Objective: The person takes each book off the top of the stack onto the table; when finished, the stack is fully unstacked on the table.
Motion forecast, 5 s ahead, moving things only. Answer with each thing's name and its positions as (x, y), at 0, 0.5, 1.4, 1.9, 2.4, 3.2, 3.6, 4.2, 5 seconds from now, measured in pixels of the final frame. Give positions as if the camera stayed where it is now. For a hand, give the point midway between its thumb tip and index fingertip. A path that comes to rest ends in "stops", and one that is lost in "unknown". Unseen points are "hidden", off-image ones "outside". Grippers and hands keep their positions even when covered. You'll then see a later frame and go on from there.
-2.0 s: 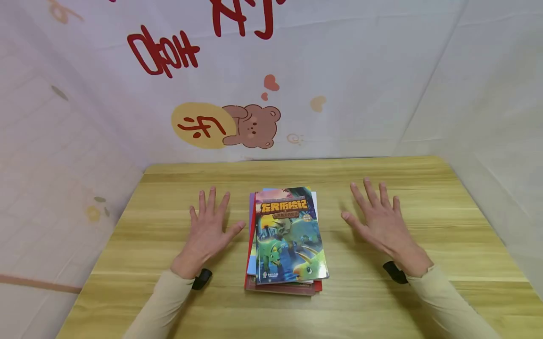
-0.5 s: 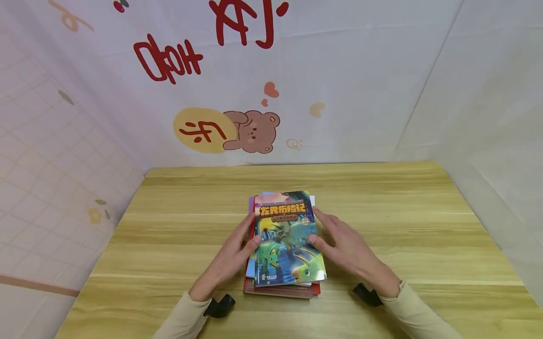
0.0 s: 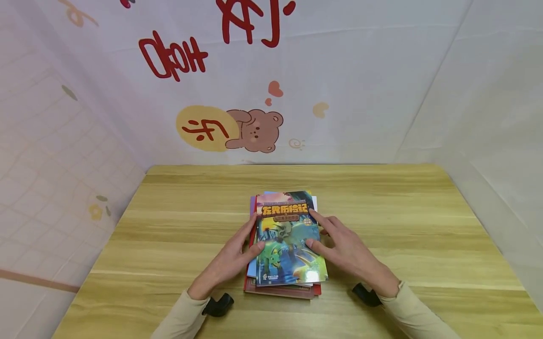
green dinosaur comic book: (289, 238) (296, 238) (314, 233) (329, 212) (345, 191) (349, 184) (347, 185) (345, 188) (343, 191)
left hand: (259, 229) (263, 232) (268, 236) (269, 238) unknown
right hand: (309, 227) (312, 226) (332, 216) (351, 199) (369, 180) (371, 173) (368, 174) (363, 177) (359, 189)

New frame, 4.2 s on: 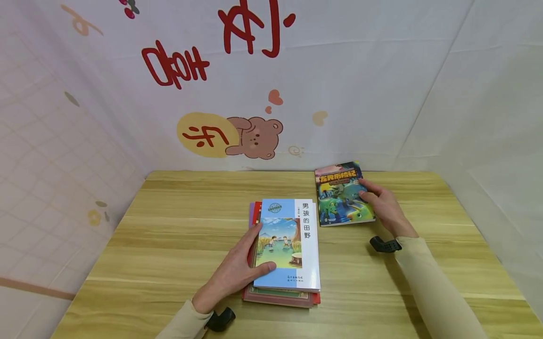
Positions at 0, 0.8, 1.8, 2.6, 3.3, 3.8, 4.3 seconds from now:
light blue and white paperback: (288, 244) (288, 244) (288, 244) (288, 244) (293, 244) (300, 247) (311, 248)
right hand: (362, 185) (358, 196) (352, 205) (326, 222) (312, 233) (316, 235) (326, 234)

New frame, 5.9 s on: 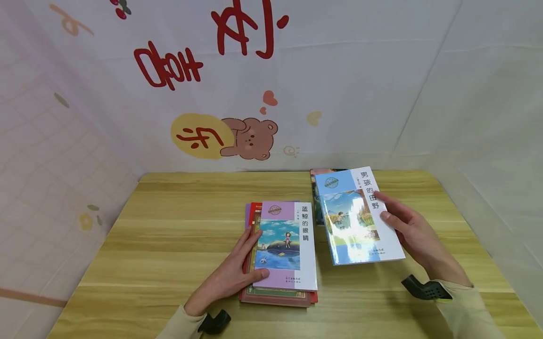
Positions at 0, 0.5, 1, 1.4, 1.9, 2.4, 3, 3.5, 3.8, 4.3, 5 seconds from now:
light blue and white paperback: (357, 215) (370, 206) (380, 198) (388, 195) (394, 191) (395, 192) (389, 192) stops
right hand: (380, 204) (393, 197) (404, 191) (413, 187) (417, 183) (417, 182) (409, 181) (406, 184) (405, 187) (409, 186) (401, 186)

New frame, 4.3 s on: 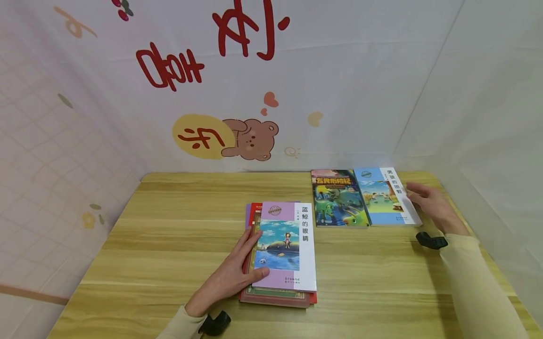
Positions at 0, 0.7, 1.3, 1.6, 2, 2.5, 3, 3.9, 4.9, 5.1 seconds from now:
lilac and white paperback: (285, 245) (285, 245) (285, 245) (285, 245) (288, 244) (291, 245) (291, 244) (319, 246) (358, 255) (367, 256)
right hand: (410, 188) (401, 187) (366, 204) (348, 212) (327, 225) (310, 225) (305, 227) (336, 225) (378, 232) (385, 233)

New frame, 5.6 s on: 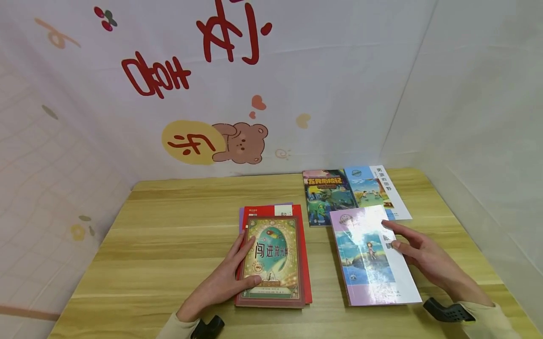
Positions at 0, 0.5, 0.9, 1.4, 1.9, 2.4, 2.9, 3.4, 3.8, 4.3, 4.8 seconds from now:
lilac and white paperback: (373, 254) (378, 262) (379, 265) (378, 266) (372, 260) stops
brown hardcover with gold and teal cover: (271, 260) (271, 260) (271, 260) (271, 260) (271, 260) (271, 260) (271, 260) (271, 260) (271, 260) (259, 263) (249, 268)
right hand: (389, 233) (395, 241) (397, 245) (394, 248) (397, 241) (381, 225) (337, 227) (306, 230) (299, 230) (297, 234) (297, 236)

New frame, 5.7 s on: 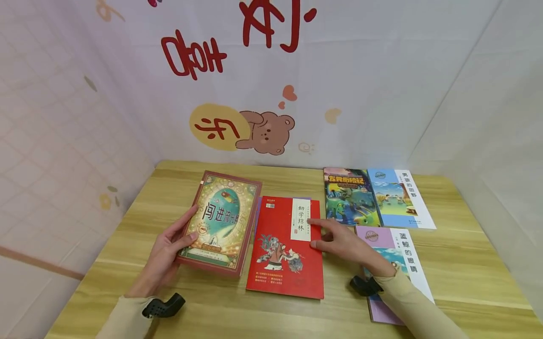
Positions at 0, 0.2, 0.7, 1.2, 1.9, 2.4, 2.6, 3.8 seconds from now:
brown hardcover with gold and teal cover: (221, 221) (204, 208) (181, 195) stops
left hand: (195, 221) (178, 208) (156, 194) (157, 187) (162, 188) (161, 193) (163, 190) (244, 226)

